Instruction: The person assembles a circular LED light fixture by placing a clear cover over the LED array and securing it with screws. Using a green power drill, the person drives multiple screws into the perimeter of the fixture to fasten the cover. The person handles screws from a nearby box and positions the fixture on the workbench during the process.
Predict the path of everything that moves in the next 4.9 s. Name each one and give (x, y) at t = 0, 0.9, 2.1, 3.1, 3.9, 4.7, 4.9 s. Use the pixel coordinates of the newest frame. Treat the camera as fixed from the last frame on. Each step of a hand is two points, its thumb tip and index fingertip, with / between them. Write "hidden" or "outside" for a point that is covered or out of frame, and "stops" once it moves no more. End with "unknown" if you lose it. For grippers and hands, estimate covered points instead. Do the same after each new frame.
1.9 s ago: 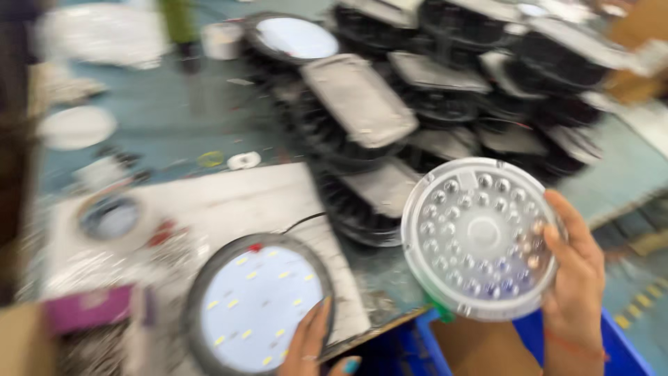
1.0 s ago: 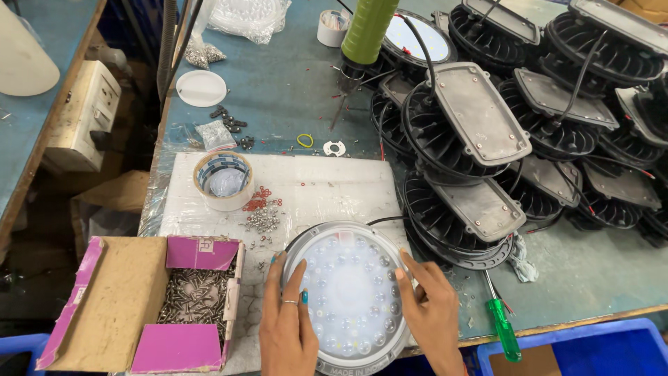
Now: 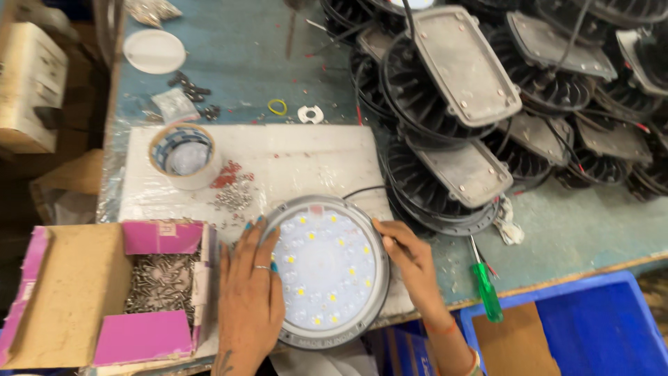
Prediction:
clear round lens cover: (322, 272) (316, 260) (317, 267) (316, 260) (315, 262) (309, 266) (308, 264)
round black LED fixture housing: (322, 274) (315, 262) (316, 269) (315, 262) (315, 264) (308, 268) (307, 267)
left hand: (270, 272)/(273, 232) (356, 280)/(355, 233) (348, 283)/(345, 237) (270, 251)/(263, 227) (264, 251)/(261, 227) (282, 276)/(265, 236) (278, 273)/(262, 236)
right hand: (384, 241)/(375, 226) (377, 234)/(372, 213) (351, 237)/(350, 202) (323, 264)/(320, 223) (312, 267)/(309, 223) (315, 274)/(314, 230) (313, 274)/(313, 229)

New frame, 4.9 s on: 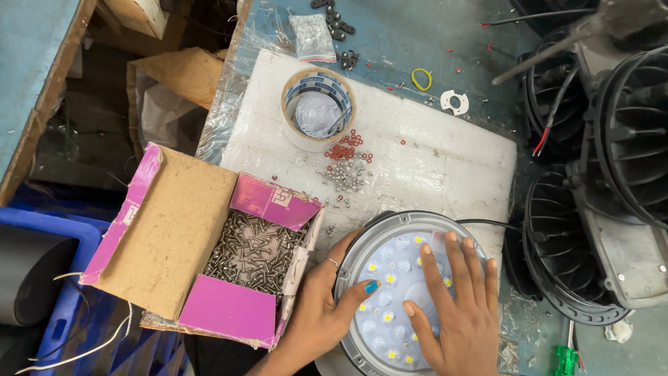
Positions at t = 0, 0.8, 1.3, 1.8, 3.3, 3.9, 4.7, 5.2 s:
clear round lens cover: (413, 296) (415, 294) (410, 283) (406, 295) (436, 306) stops
round black LED fixture housing: (410, 297) (413, 295) (409, 284) (405, 295) (436, 309) stops
green power drill: (626, 21) (626, 21) (626, 21) (626, 21) outside outside (577, 127) (590, 126)
left hand: (370, 286)/(362, 232) (356, 276)/(353, 238) (393, 290)/(409, 251) (391, 281)/(409, 246) (270, 218)/(274, 221) (271, 216)/(269, 204) outside outside
right hand: (407, 302)/(427, 250) (401, 308)/(422, 260) (399, 300)/(420, 252) (408, 303)/(422, 267) unknown

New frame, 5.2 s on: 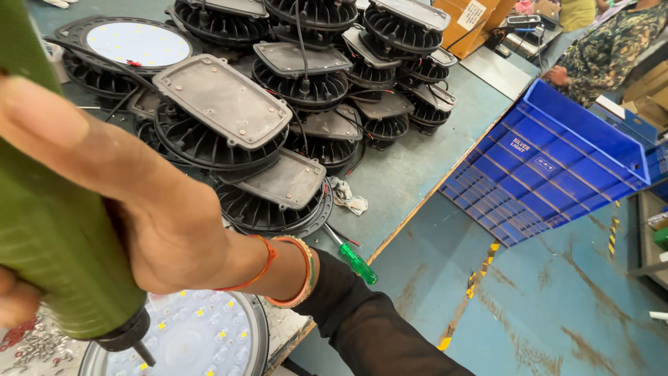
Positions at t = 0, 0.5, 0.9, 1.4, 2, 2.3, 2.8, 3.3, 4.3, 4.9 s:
green power drill: (52, 219) (47, 207) (65, 207) (95, 118) (113, 123) (172, 137) (202, 134) (200, 135) (193, 140) (198, 110)
small metal screw: hidden hidden hidden (177, 345) (174, 344) (201, 327) (216, 314) (214, 315) (206, 317) hidden
left hand: (83, 143)/(54, 130) (42, 230)/(29, 235) (37, 282)/(22, 282) (170, 360)/(166, 346) (175, 350)/(165, 342) (205, 333)/(197, 321) (215, 322)/(214, 310) (213, 322)/(196, 297) (212, 320)/(182, 299) (205, 328)/(170, 307)
right hand: (50, 142)/outside (77, 161)/outside (131, 154)/outside (151, 98)/(13, 213) (202, 133)/(90, 219) (250, 137)/(152, 206) (305, 130)/(191, 195) (300, 133)/(192, 194) (290, 132)/(188, 195) (222, 137)/(137, 193)

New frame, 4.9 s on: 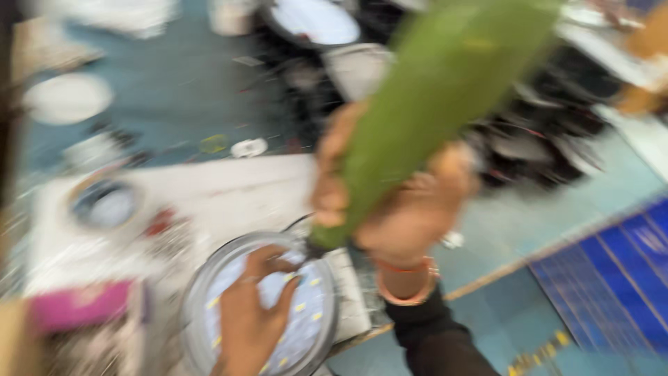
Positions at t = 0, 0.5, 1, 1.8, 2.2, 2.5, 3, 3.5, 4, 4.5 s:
green power drill: (428, 104) (386, 107) (382, 100) (354, 103) (362, 105) (319, 100) (437, 122) (376, 150) (356, 161) (362, 152)
small metal screw: hidden hidden hidden hidden hidden hidden (283, 260) (255, 243) (250, 229) (254, 216)
left hand: (295, 281)/(279, 250) (268, 215)/(244, 186) (285, 185)/(262, 159) (281, 175)/(259, 151) (282, 183)/(259, 158) (274, 233)/(246, 205) (348, 331)/(310, 276) (321, 311)/(315, 279) (321, 307)/(318, 278) (315, 306)/(312, 277)
right hand: (461, 140)/(349, 155) (420, 145)/(341, 154) (410, 142)/(339, 159) (392, 149)/(307, 170) (398, 157)/(311, 171) (381, 148)/(288, 158) (536, 132)/(406, 141) (450, 150)/(381, 136) (384, 133)/(363, 123) (408, 139)/(365, 120)

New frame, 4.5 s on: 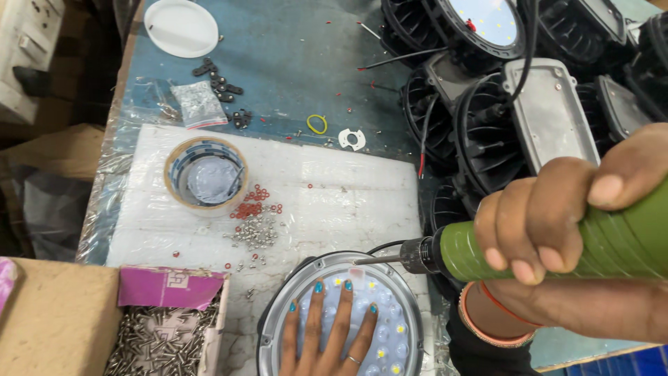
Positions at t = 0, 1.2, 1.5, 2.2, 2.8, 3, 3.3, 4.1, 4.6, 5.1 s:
green power drill: (569, 240) outside (658, 259) (641, 249) (650, 258) (643, 246) (651, 250) (649, 252) (655, 255) (667, 253)
small metal screw: (357, 262) (437, 288) (429, 283) (420, 281) (425, 284) (426, 288) (423, 282) (421, 285) (425, 286) (429, 296)
left hand: (365, 343)/(367, 307) (380, 350)/(382, 314) (397, 369)/(384, 312) (397, 372)/(385, 313) outside/(387, 315) outside/(388, 313) outside/(388, 313) outside/(388, 313) outside/(388, 313) outside/(386, 314)
right hand: outside/(605, 199) outside/(624, 253) outside/(594, 249) outside/(574, 238) outside/(566, 244) outside/(557, 245) outside/(567, 246) outside/(564, 251) stops

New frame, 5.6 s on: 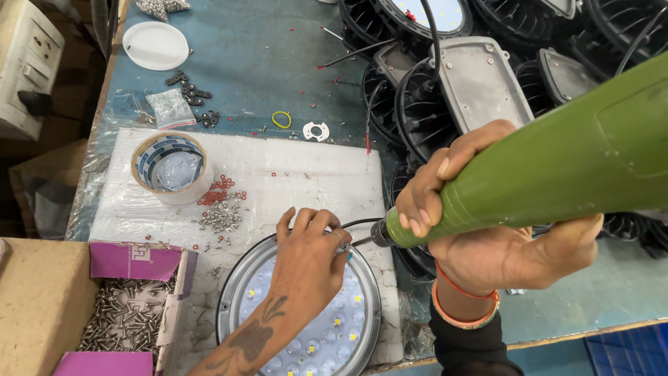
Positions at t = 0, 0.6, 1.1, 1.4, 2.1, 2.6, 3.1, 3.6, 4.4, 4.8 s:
green power drill: (543, 165) (560, 165) (520, 175) (433, 164) (401, 167) (385, 158) (367, 161) (389, 166) (423, 149) (589, 168)
small metal screw: (349, 245) (347, 249) (326, 256) (271, 241) (258, 235) (251, 236) (232, 235) (245, 239) (267, 227) (383, 263)
left hand: (341, 257)/(348, 245) (349, 254)/(350, 248) (337, 308)/(322, 266) (334, 320)/(334, 278) (328, 313)/(335, 280) (328, 312)/(337, 280) (326, 310)/(336, 278) (328, 313)/(336, 278) (353, 347)/(329, 275) (326, 297)/(331, 265)
right hand: (614, 219)/(460, 192) outside/(490, 189) (631, 213)/(488, 169) (529, 192)/(426, 157) (464, 179)/(395, 143) (460, 194)/(378, 155) (431, 171)/(365, 158) (441, 170)/(373, 154) (527, 184)/(416, 141) outside/(554, 176)

